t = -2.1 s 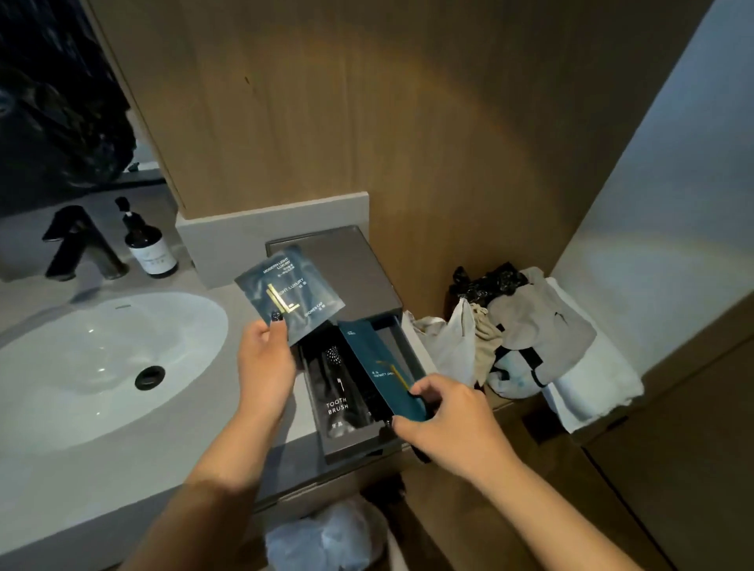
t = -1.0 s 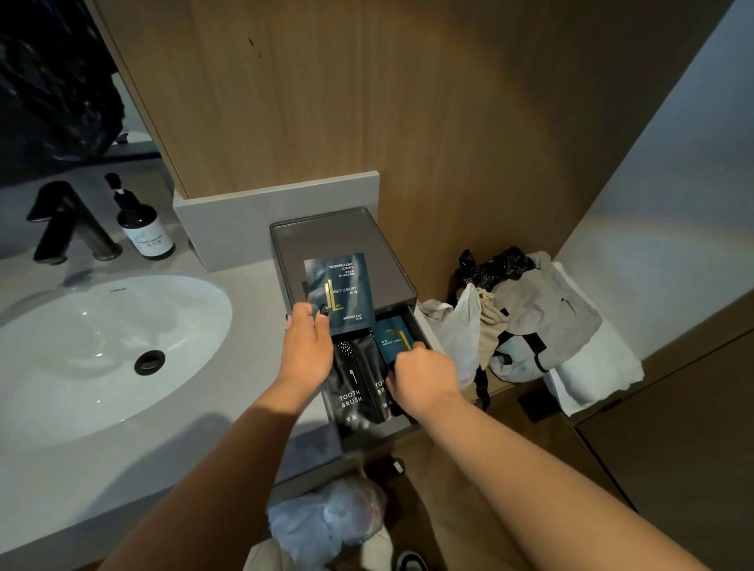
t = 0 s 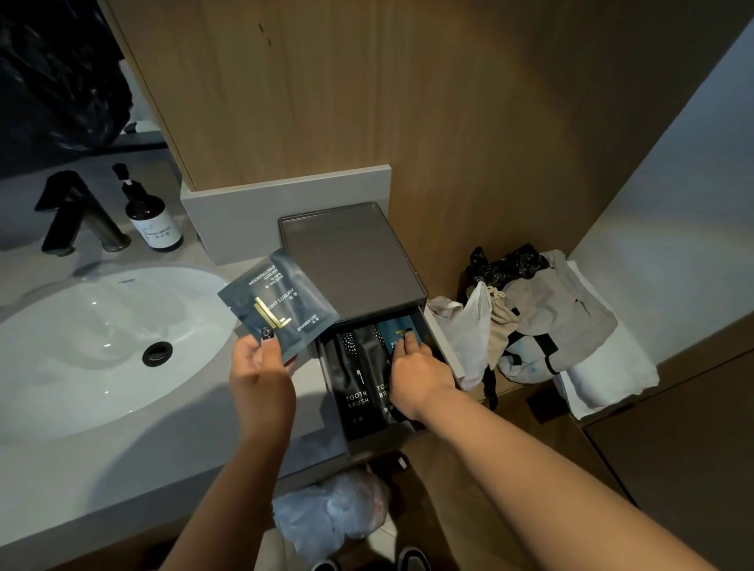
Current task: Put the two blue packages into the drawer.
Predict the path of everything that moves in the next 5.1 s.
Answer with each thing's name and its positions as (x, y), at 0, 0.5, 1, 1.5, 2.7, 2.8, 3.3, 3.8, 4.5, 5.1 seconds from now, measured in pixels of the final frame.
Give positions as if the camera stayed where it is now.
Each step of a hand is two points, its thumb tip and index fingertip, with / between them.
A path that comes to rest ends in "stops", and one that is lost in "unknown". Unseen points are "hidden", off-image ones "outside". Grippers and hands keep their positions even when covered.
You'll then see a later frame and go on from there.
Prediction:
square blue sachet: (278, 304) (301, 309) (352, 336) (375, 366) (347, 347) (347, 343) (343, 338) (341, 341) (350, 349) (350, 349)
left hand: (269, 336)/(278, 340) (290, 337)/(296, 345) (331, 361)/(342, 368) (304, 364)/(296, 344) (323, 353)/(313, 310) (323, 354)/(313, 310) (324, 353)/(314, 311) (326, 353)/(314, 309) (358, 386)/(337, 329) (337, 372)/(317, 317)
right hand: (399, 376)/(397, 332) (370, 367)/(364, 330) (390, 347)/(376, 349) (406, 382)/(399, 368) (381, 358)/(380, 347) (377, 351)/(380, 344) (373, 339)/(375, 332) (371, 340)/(379, 331) (408, 361)/(405, 364) (351, 376)/(339, 341)

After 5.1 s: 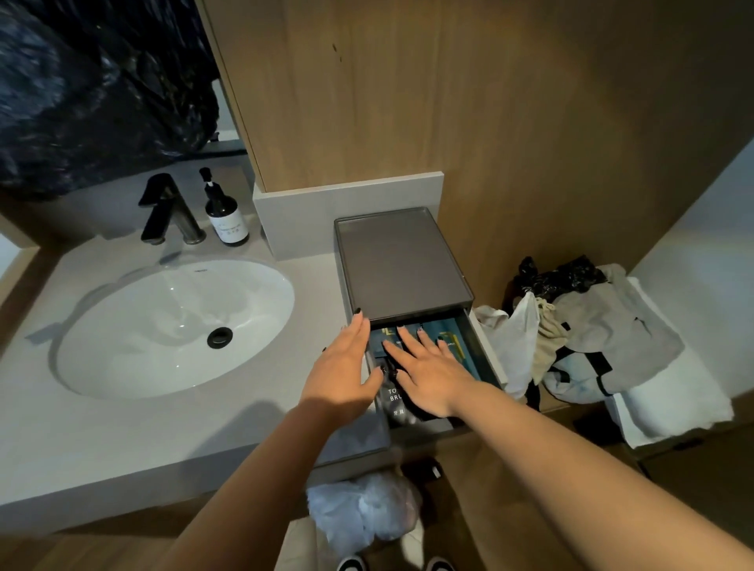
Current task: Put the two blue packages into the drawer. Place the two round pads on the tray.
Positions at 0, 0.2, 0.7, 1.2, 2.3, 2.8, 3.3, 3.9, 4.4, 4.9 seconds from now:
long teal package: (452, 346) (452, 346) (452, 346) (452, 346) (440, 332) hidden hidden hidden hidden hidden
gray amenity box drawer: (430, 377) (430, 377) (430, 377) (431, 378) (419, 347) (413, 346) (412, 333) (405, 326) (414, 329) (414, 329)
left hand: (382, 364)/(367, 311) (380, 364)/(366, 313) (386, 358)/(377, 309) (405, 351)/(389, 303) (407, 376)/(394, 313) (406, 373)/(390, 292) (399, 328)/(389, 289) (385, 321)/(390, 285) (391, 334)/(385, 293) (383, 315)/(361, 278)
right hand: (395, 370)/(385, 336) (401, 373)/(386, 340) (430, 371)/(413, 339) (452, 432)/(439, 415) (430, 368)/(429, 332) (430, 372)/(422, 287) (421, 328)/(420, 284) (422, 319)/(432, 309) (429, 332)/(428, 302) (414, 308)/(403, 264)

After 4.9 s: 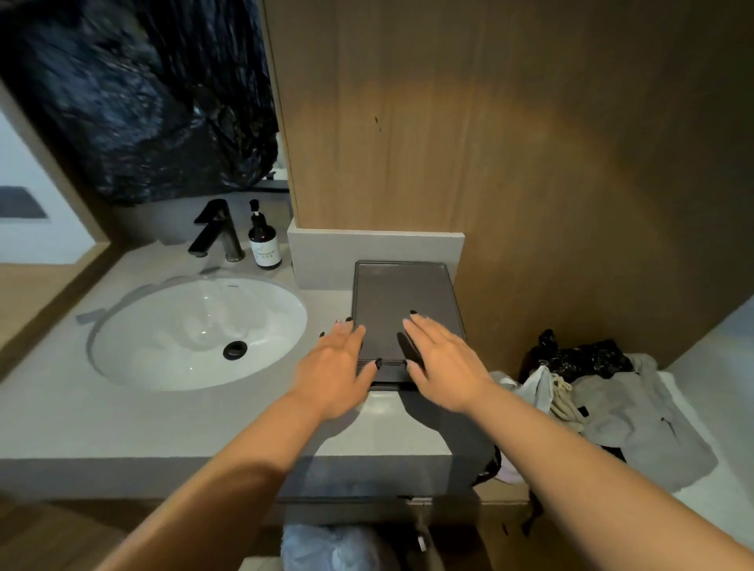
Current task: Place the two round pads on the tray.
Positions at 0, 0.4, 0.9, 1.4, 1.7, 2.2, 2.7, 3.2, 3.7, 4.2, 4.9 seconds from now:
left hand: (375, 358)/(363, 318) (260, 388)/(235, 340) outside outside outside outside outside outside outside unknown
right hand: (406, 357)/(404, 313) (287, 397)/(287, 323) (12, 441)/(25, 363) outside outside outside outside outside outside outside outside

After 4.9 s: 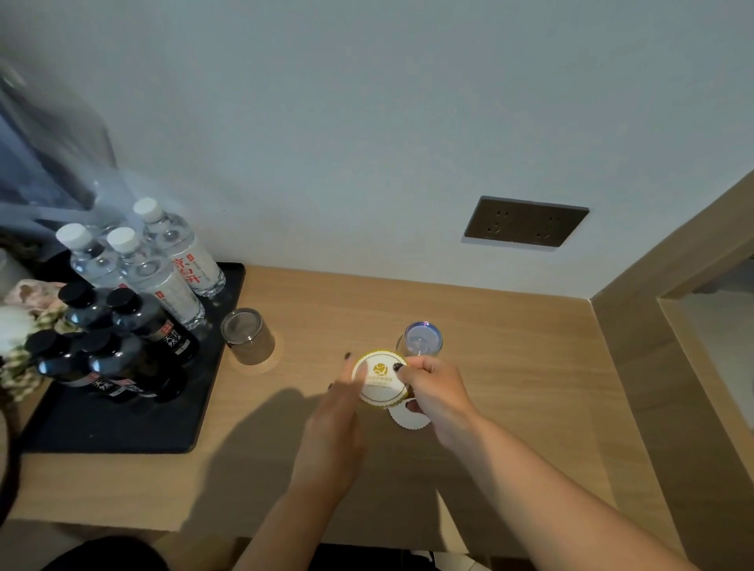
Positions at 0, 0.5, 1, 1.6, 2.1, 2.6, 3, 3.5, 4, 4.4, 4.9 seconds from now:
round white gold-rimmed pad: (381, 378) (343, 398) (328, 411) (318, 398) (379, 407) (551, 495) outside outside outside outside outside
round white gold-rimmed pad: (410, 411) (410, 411) (405, 405) (393, 387) (393, 380) (584, 452) outside outside outside outside outside
left hand: (348, 403)/(364, 359) (324, 396)/(307, 373) (311, 402)/(296, 377) (297, 393)/(310, 380) (370, 369)/(382, 380) (543, 437)/(565, 460) outside outside outside outside outside
right hand: (399, 371)/(395, 372) (403, 386)/(397, 389) (403, 411)/(426, 395) (401, 390)/(409, 391) (404, 406)/(399, 396) (604, 494)/(637, 468) outside outside outside outside outside

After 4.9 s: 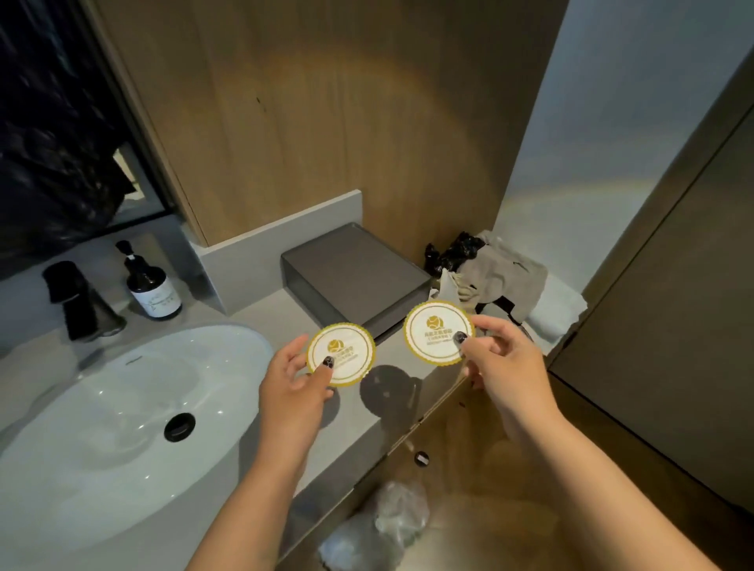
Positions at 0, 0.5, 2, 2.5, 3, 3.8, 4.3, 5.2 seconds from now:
round white gold-rimmed pad: (341, 354) (303, 285) (274, 291) (276, 284) (281, 280) (363, 251) (366, 251) (349, 240)
round white gold-rimmed pad: (438, 332) (383, 251) (314, 261) stops
left hand: (326, 362)/(311, 333) (292, 283)/(278, 274) (267, 289)/(250, 286) (268, 280)/(253, 276) (273, 277)/(260, 271) (330, 264)/(328, 253) (344, 262)/(334, 258) (340, 263)/(332, 263)
right hand: (458, 335)/(464, 316) (395, 252)/(398, 241) (326, 256)/(323, 249) (323, 264)/(315, 260) (327, 263)/(316, 245) (381, 252)/(379, 251) (379, 268)/(370, 252) (353, 256)/(350, 247)

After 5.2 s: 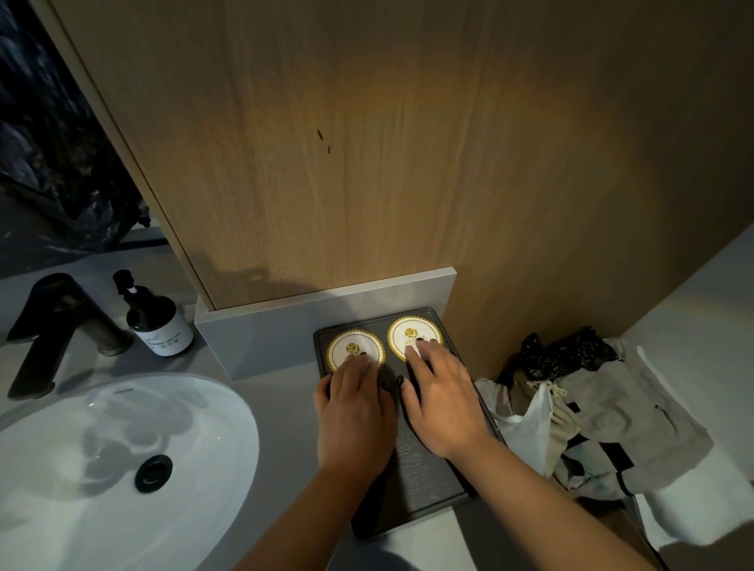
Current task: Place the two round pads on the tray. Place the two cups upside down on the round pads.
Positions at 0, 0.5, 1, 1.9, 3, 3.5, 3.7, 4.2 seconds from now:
left hand: (382, 388)/(375, 371) (377, 390)/(371, 369) (378, 389)/(371, 369) (307, 374)/(282, 315) outside unknown
right hand: (407, 377)/(411, 351) (413, 377)/(409, 359) (413, 377)/(410, 358) (362, 371)/(378, 318) unknown

